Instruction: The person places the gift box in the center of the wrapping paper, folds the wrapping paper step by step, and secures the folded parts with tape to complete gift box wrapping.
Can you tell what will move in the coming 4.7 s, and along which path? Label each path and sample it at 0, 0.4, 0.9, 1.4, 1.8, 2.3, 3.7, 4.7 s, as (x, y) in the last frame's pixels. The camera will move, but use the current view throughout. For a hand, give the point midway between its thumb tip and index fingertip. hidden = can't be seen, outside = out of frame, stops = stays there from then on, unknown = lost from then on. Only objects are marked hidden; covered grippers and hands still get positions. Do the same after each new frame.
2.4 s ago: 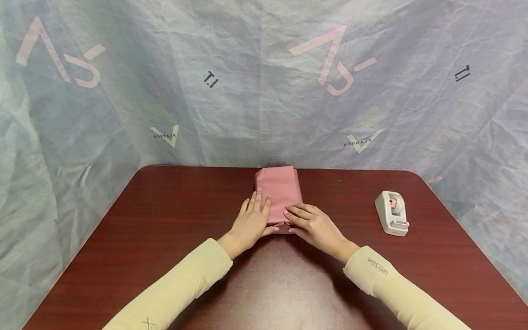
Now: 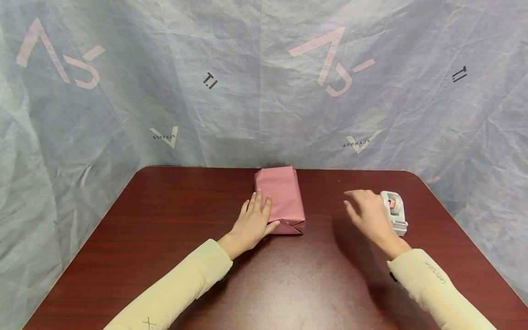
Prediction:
white tape dispenser: (394, 212) (394, 212) (394, 212) (394, 212) (394, 212) (394, 212) (379, 217) (378, 216)
right hand: (347, 199) (394, 209) (401, 222) (402, 223) (402, 224) (405, 220) (395, 229) (397, 233)

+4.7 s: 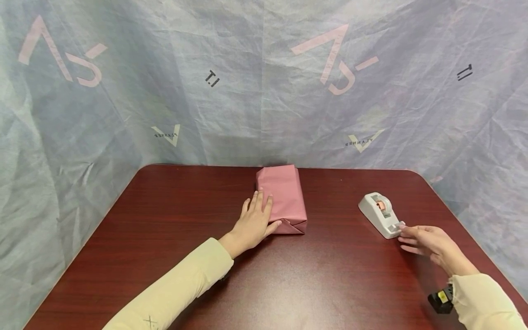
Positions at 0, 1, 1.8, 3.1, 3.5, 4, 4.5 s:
piece of clear tape: (401, 225) (400, 225) (400, 233) (296, 217) (285, 218) stops
right hand: (400, 232) (399, 233) (400, 239) (300, 218) (286, 218) stops

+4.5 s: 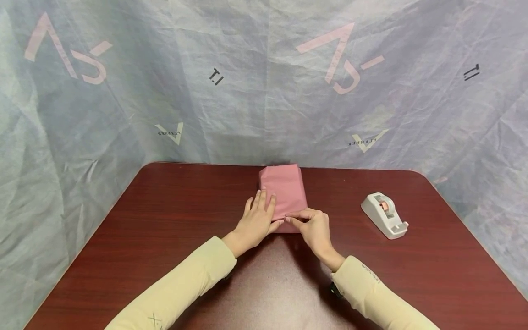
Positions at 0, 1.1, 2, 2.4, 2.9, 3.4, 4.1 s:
right hand: (287, 217) (287, 216) (287, 218) (286, 216) (289, 216) (291, 213) (301, 196)

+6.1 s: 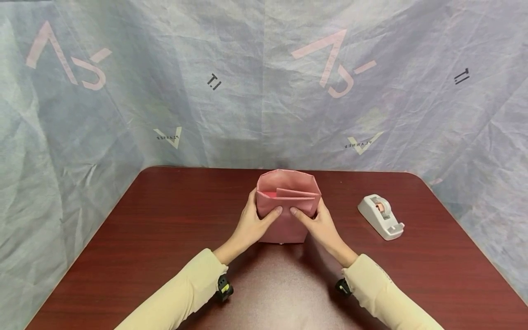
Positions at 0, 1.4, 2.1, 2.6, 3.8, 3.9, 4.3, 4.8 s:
right hand: (296, 201) (300, 196) (301, 193) (302, 192) (303, 193) (304, 193) (304, 189) (309, 177)

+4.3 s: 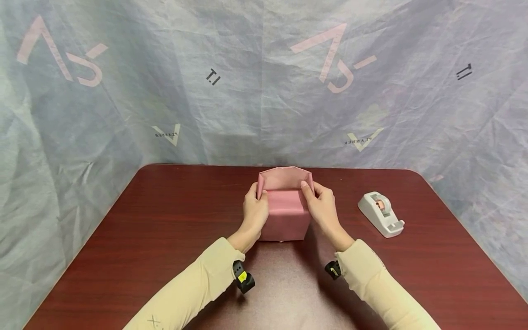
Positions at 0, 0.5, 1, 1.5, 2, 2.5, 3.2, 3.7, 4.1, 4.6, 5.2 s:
left hand: (268, 189) (268, 189) (268, 190) (269, 184) (268, 183) (264, 183) (267, 174) (264, 181) stops
right hand: (303, 186) (308, 174) (301, 195) (302, 196) (302, 196) (302, 196) (304, 197) (300, 193) (299, 189) (302, 187) (308, 181)

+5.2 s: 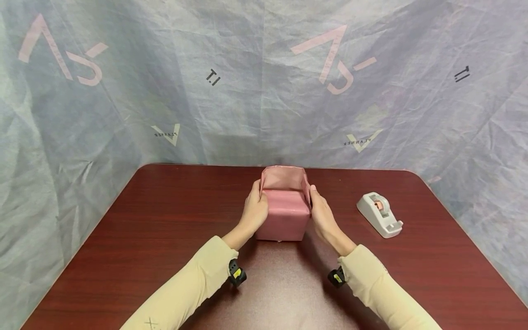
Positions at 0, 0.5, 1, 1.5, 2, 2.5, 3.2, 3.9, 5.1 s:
right hand: (308, 182) (297, 185) (291, 191) (288, 191) (290, 188) (298, 185) stops

